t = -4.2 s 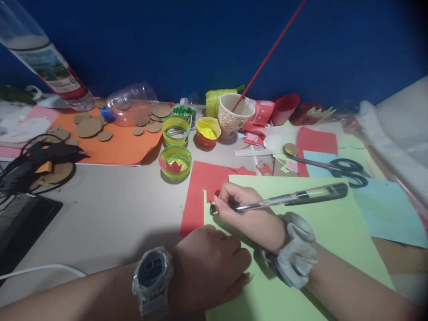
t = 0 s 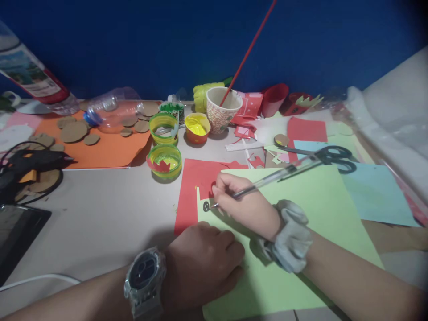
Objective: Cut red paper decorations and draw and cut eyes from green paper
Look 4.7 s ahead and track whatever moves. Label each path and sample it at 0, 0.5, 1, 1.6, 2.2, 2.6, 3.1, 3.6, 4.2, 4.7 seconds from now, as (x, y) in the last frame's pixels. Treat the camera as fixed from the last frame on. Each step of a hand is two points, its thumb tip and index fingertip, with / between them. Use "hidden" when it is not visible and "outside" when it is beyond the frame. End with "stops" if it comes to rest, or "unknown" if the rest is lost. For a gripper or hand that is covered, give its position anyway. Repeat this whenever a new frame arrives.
clear pen with black cap: (266, 181) (280, 178) (269, 193) (265, 200) (264, 199) (263, 201) (264, 200) (265, 199) (266, 201) (269, 190)
left hand: (240, 265)/(228, 261) (245, 301)/(224, 282) (241, 279)/(223, 272) (246, 276)/(229, 267) stops
right hand: (214, 189)/(227, 198) (228, 162)/(230, 175) (215, 195)/(226, 203) (207, 195)/(221, 203) (205, 195)/(217, 204) (202, 198)/(216, 205) (203, 200)/(217, 207) (203, 198)/(218, 205) (203, 199)/(218, 204) (222, 180)/(231, 195)

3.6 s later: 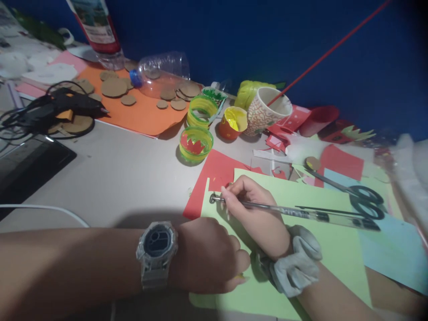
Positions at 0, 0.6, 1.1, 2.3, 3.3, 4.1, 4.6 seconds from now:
clear pen with black cap: (293, 211) (294, 213) (301, 204) (303, 206) (301, 203) (303, 201) (304, 202)
right hand: (223, 190)/(235, 202) (223, 190)/(235, 201) (249, 179)/(253, 197) (237, 189)/(248, 202) stops

